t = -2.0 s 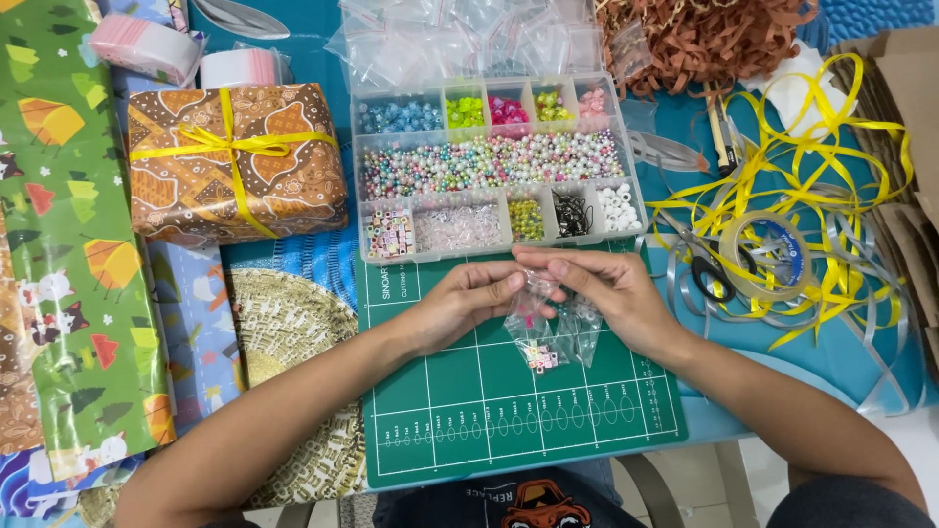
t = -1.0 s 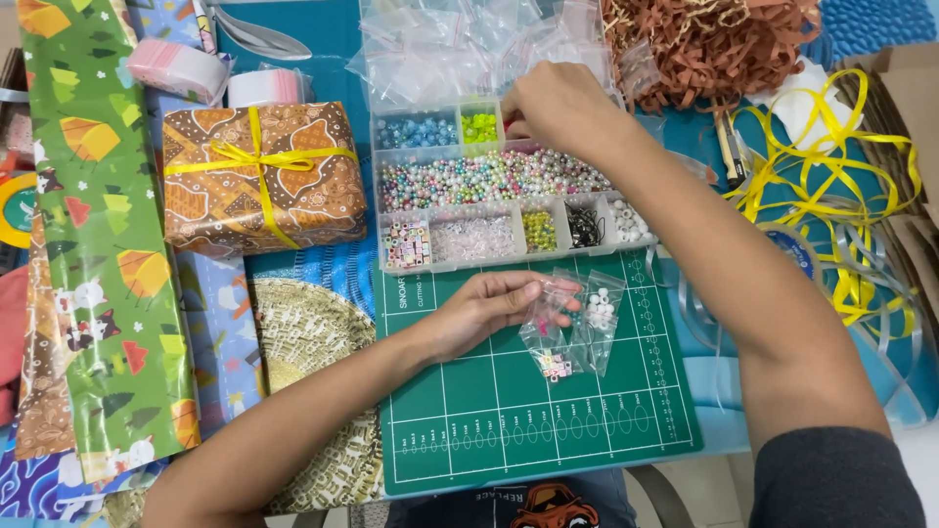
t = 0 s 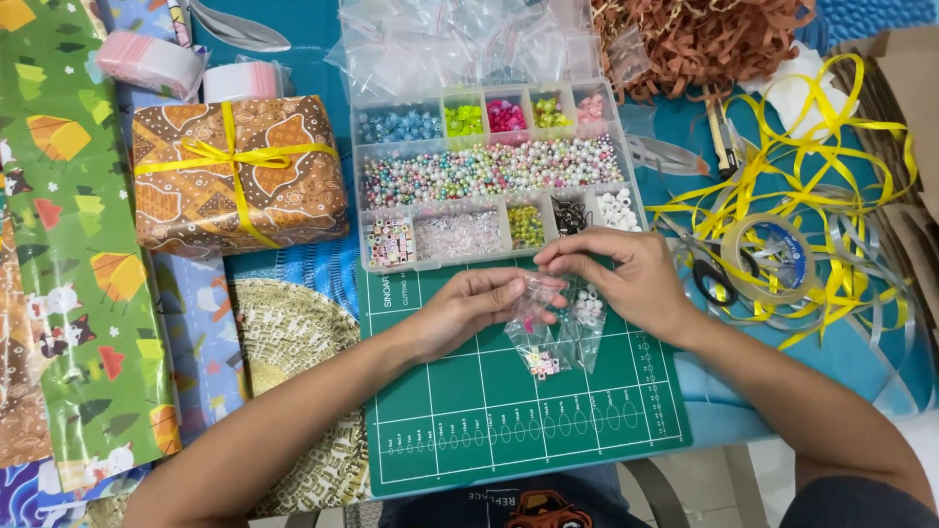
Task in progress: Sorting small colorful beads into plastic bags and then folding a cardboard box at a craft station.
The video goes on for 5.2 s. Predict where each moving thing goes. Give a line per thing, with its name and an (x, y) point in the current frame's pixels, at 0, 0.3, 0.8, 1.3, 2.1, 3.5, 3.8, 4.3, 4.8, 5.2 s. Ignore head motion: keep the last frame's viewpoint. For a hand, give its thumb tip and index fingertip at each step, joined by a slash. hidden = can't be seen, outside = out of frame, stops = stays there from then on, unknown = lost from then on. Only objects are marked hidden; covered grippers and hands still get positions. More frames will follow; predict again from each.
right hand: (552, 257)/(542, 256) (554, 260)/(544, 261) (554, 266)/(537, 262) (554, 263)/(527, 253) (553, 264)/(523, 246) (555, 276)/(518, 233) (555, 279)/(519, 225) (553, 278)/(513, 234) (534, 111)/(518, 105) (495, 132)/(498, 125)

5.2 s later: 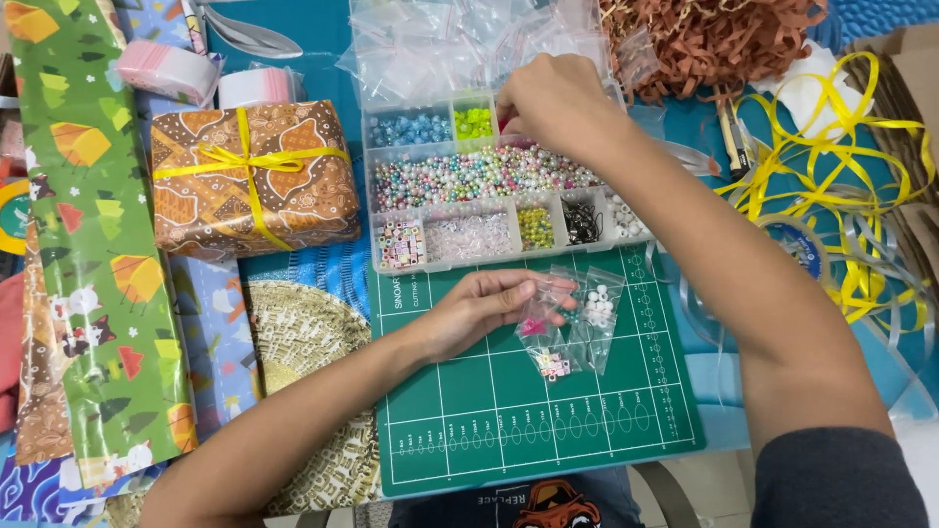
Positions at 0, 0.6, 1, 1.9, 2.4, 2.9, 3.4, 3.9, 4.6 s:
pinch of pink beads: hidden (510, 112) (560, 229) (565, 270) (563, 275) stops
right hand: (502, 135)/(505, 128) (511, 111)/(510, 110) (562, 228)/(550, 223) (567, 271)/(553, 260) (568, 276)/(556, 266) (570, 280)/(560, 268) (567, 281)/(552, 268) (566, 281)/(557, 268) (560, 277)/(549, 260)

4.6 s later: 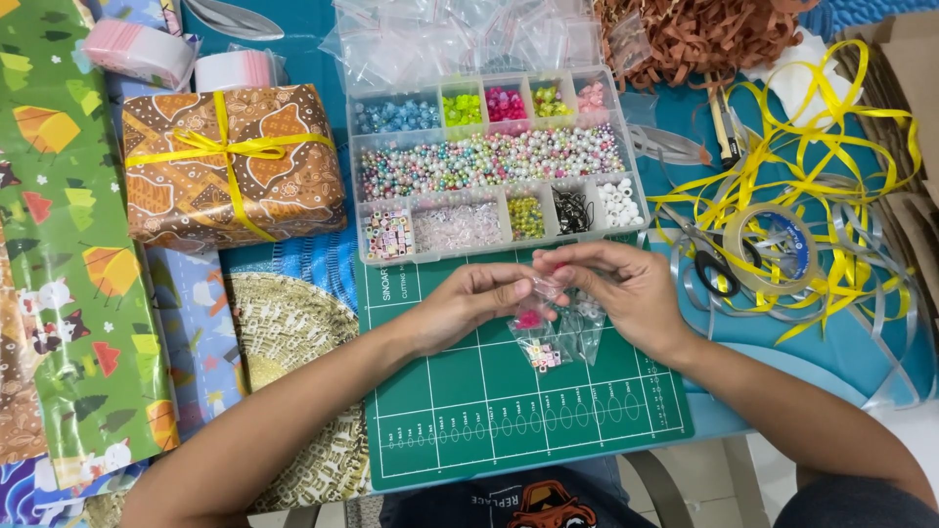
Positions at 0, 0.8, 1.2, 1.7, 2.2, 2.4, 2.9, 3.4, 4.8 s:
right hand: (552, 267)/(541, 250) (564, 262)/(541, 251) (561, 266)/(539, 255) (562, 269)/(533, 260) (560, 270)/(529, 257) (567, 262)/(536, 249) (499, 108)/(492, 97) (490, 115)/(496, 118) (554, 264)/(546, 249)

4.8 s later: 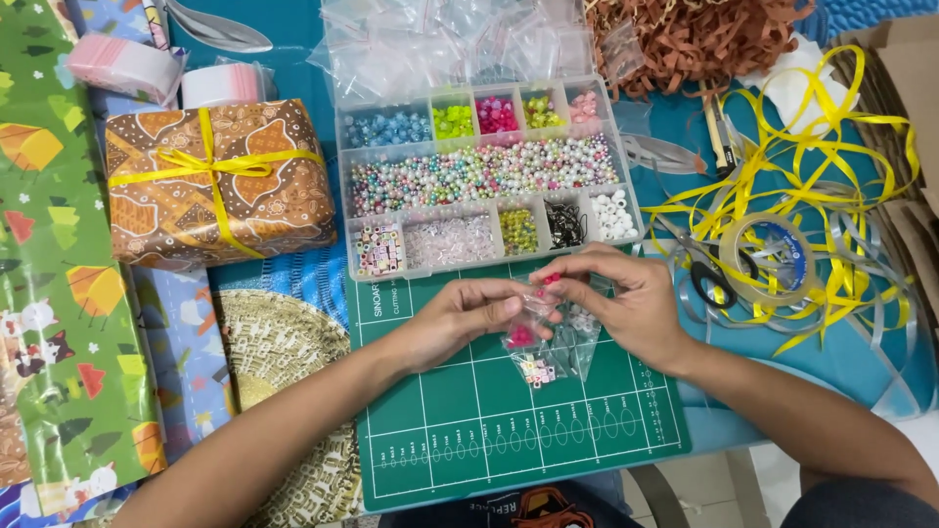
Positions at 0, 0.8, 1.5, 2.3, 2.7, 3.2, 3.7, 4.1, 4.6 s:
pinch of pink beads: hidden hidden hidden hidden hidden hidden (499, 113) (555, 257) (551, 286)
right hand: (548, 285)/(540, 270) (546, 285)/(539, 279) (547, 286)/(524, 278) (553, 289)/(519, 277) (516, 140)/(502, 119) (484, 136)/(485, 125) (505, 112)/(501, 105) (562, 253)/(545, 248) (556, 285)/(544, 275)

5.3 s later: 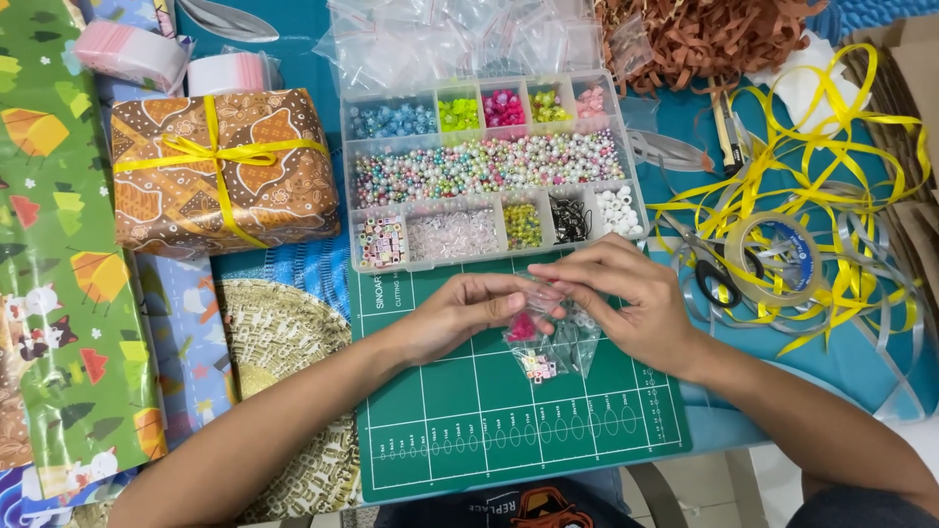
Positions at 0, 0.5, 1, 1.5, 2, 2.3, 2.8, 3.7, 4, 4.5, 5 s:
pinch of pink beads: hidden hidden hidden hidden hidden hidden hidden hidden hidden (541, 186) (551, 281)
right hand: (558, 282)/(538, 266) (560, 280)/(534, 276) (560, 283)/(549, 247) (557, 288)/(562, 243) (559, 286)/(556, 228) (556, 289)/(548, 235) (558, 287)/(538, 256) (504, 123)/(503, 113) (506, 117)/(506, 115) (540, 197)/(537, 189) (554, 286)/(549, 273)

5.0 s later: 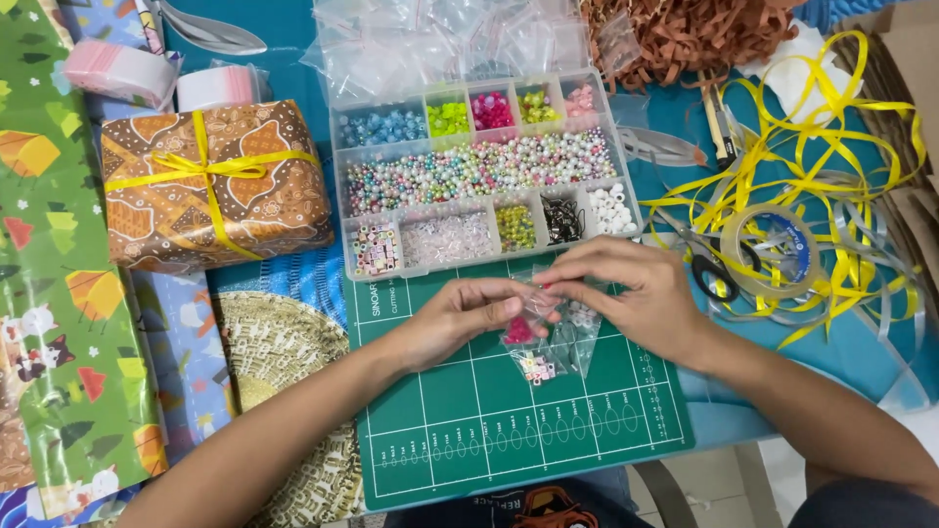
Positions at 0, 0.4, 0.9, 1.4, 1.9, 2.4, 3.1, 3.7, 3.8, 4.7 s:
small clear bag of pink beads: (528, 312) (527, 314) (528, 314) (527, 313) (527, 313) (525, 314) (525, 315) (524, 313) (524, 314) (531, 288)
left hand: (520, 302)/(551, 298) (520, 302)/(551, 296) (521, 301)/(552, 295) (520, 301)/(551, 296) (522, 302)/(551, 296) (517, 300)/(549, 294) (525, 305)/(547, 299) (522, 298)/(542, 303) (524, 296)/(543, 299) (534, 325)/(550, 291)
right hand: (548, 289)/(543, 277) (553, 285)/(543, 279) (550, 284)/(543, 272) (546, 287)/(538, 277) (543, 289)/(533, 283) (545, 283)/(541, 257) (544, 282)/(535, 227) (542, 290)/(530, 242) (547, 290)/(532, 245) (558, 280)/(558, 278)

